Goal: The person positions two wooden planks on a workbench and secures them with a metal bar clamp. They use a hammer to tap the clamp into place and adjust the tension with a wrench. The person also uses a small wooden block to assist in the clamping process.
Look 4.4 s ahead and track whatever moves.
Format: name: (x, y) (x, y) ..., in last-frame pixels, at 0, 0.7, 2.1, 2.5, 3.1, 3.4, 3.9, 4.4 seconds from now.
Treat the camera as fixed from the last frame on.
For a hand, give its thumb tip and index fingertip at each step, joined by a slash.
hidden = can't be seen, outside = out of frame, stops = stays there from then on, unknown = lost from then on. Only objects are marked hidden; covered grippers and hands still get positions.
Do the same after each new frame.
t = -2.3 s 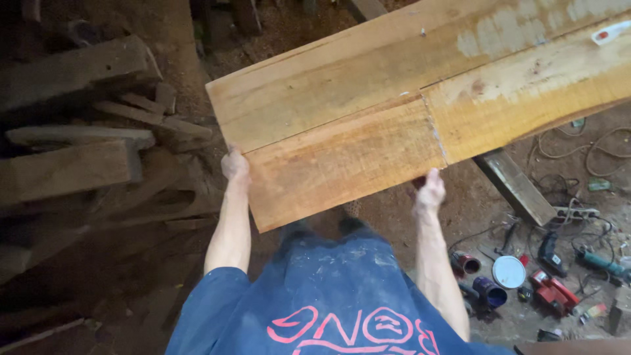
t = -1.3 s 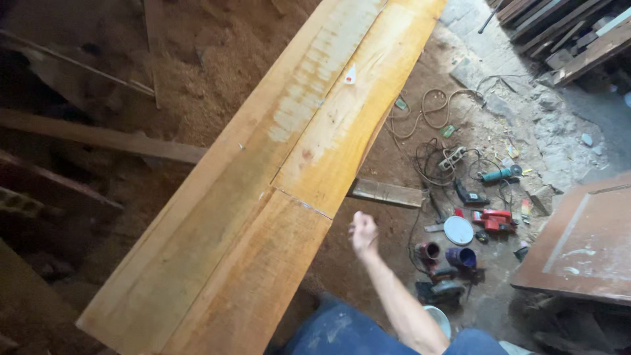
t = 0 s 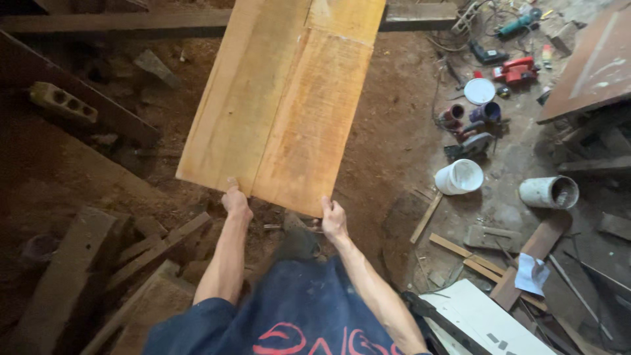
long olive-toned wooden plank with pale stripes: (242, 89) (255, 71) (277, 10) (304, 5) (305, 52) (303, 61) (330, 55) (334, 56)
long yellow-orange wooden plank with glued joint: (320, 99) (331, 82) (349, 32) (374, 23) (374, 65) (375, 73) (397, 59) (403, 50)
left hand: (229, 178)/(237, 181) (236, 181)/(243, 183) (234, 174)/(240, 177) (264, 169)/(267, 175) (277, 167)/(280, 172) (279, 166)/(285, 172) (306, 172)/(310, 180) (333, 175)/(326, 176)
right hand: (324, 198)/(321, 204) (327, 196)/(323, 202) (330, 189)/(324, 195) (357, 185)/(353, 192) (371, 178)/(368, 185) (374, 178)/(370, 184) (399, 180)/(396, 188) (400, 177)/(394, 180)

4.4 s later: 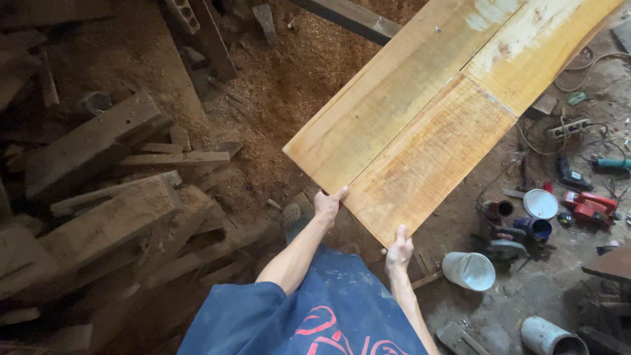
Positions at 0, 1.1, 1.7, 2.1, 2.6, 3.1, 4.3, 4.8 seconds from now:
long olive-toned wooden plank with pale stripes: (406, 84) (451, 37) (460, 19) (447, 38) (409, 76) (436, 57) stops
long yellow-orange wooden plank with glued joint: (473, 113) (492, 93) (505, 76) (493, 88) (458, 123) (458, 126) (499, 88) (501, 79)
left hand: (346, 187)/(341, 185) (331, 165)/(328, 182) (339, 154)/(336, 178) (346, 141)/(346, 168) (343, 144)/(339, 164) (407, 244)/(397, 248) (360, 169)/(340, 182) (353, 171)/(337, 188)
right hand: (404, 225)/(398, 226) (410, 217)/(406, 221) (416, 208)/(412, 212) (419, 202)/(417, 203) (413, 200)/(408, 202) (440, 282)/(429, 285) (548, 113)/(548, 113) (537, 110)/(543, 106)

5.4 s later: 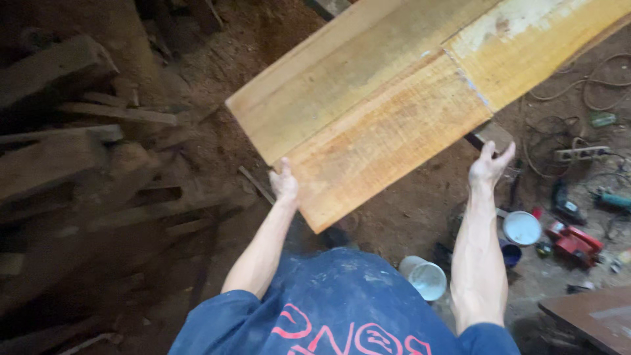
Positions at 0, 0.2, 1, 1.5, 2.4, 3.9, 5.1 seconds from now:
long yellow-orange wooden plank with glued joint: (449, 99) (442, 100) (457, 69) stops
long dark metal bar clamp: outside outside outside outside outside (430, 158) (350, 90)
left hand: (286, 157)/(275, 166) (288, 161)/(274, 166) (363, 206)/(355, 205) outside/(349, 351) outside (426, 192)/(417, 162) (353, 54)/(319, 57)
right hand: (491, 144)/(513, 140) (435, 192)/(441, 196) (349, 282)/(348, 282) outside outside (391, 253)/(437, 251) (369, 182)/(382, 159)

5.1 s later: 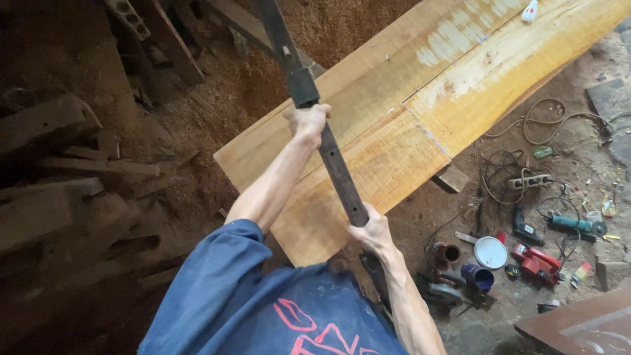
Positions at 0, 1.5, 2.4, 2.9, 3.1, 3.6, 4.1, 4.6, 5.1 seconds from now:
long dark metal bar clamp: (325, 143) (306, 136) (301, 123) (317, 149) (329, 157) (350, 178) stops
left hand: (326, 113)/(297, 115) (291, 90)/(261, 86) (286, 76)/(275, 79) (287, 83)/(264, 92) (314, 123)/(273, 109) (426, 238)/(424, 221) (510, 245)/(511, 237) (530, 234)/(527, 226) (519, 207)/(510, 201)
right hand: (348, 225)/(358, 202) (317, 163)/(328, 139) (300, 136)/(304, 112) (327, 177)/(340, 151) (346, 200)/(363, 178) (449, 278)/(458, 269) (473, 281)/(477, 277) (499, 263)/(497, 264) (507, 222)/(506, 223)

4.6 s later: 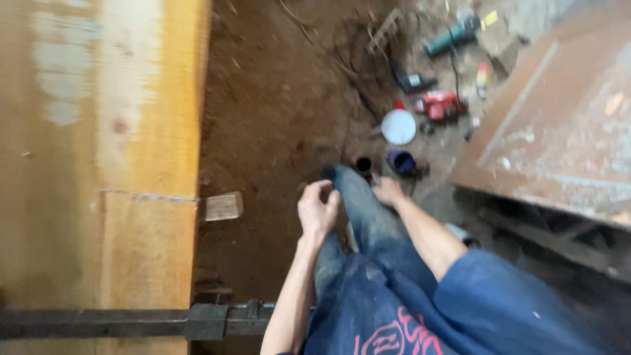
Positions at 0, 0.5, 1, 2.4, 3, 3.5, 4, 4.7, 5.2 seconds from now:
long dark metal bar clamp: (108, 322) (108, 322) (108, 322) (108, 322) (108, 322) (99, 318) (95, 317) stops
claw hammer with black handle: (363, 102) (363, 102) (363, 102) (334, 68) (198, 166) (82, 300) (38, 296) (9, 314) outside
left hand: (335, 192)/(328, 183) (337, 136)/(328, 133) (357, 93)/(352, 94) (325, 105)/(322, 104) (173, 225)/(168, 226) (155, 302)/(149, 328) (152, 304)/(148, 326) (152, 302)/(143, 324) (148, 305)/(139, 328)
right hand: (371, 187)/(373, 183) (365, 124)/(368, 123) (368, 106)/(374, 108) (344, 85)/(342, 78) (220, 153)/(206, 146) (107, 278)/(95, 274) (59, 270)/(56, 262) (59, 267)/(65, 255) outside

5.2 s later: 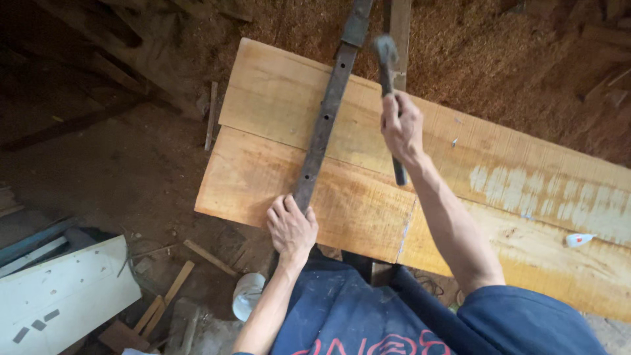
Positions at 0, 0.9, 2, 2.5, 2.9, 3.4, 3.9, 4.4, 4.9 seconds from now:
long dark metal bar clamp: (313, 163) (293, 219) (303, 204) (301, 208) (301, 188) (291, 224) (300, 227) (294, 232) (291, 198)
claw hammer with black handle: (390, 104) (378, 232) (378, 232) (378, 232) (378, 232) (378, 232) (378, 232) (378, 232) hidden
left hand: (310, 208)/(288, 195) (297, 251)/(277, 228) (307, 257)/(283, 227) (301, 259)/(284, 228) (293, 253)/(282, 223) (296, 253)/(281, 223) (302, 262)/(284, 222) (308, 261)/(288, 218) (290, 255)/(278, 222)
right hand: (388, 98)/(385, 105) (314, 282)/(313, 275) (270, 305)/(292, 289) (268, 304)/(290, 288) (261, 314)/(274, 301) (262, 321)/(264, 307) (301, 322)/(309, 320) (206, 350)/(206, 341) (277, 318)/(272, 299)

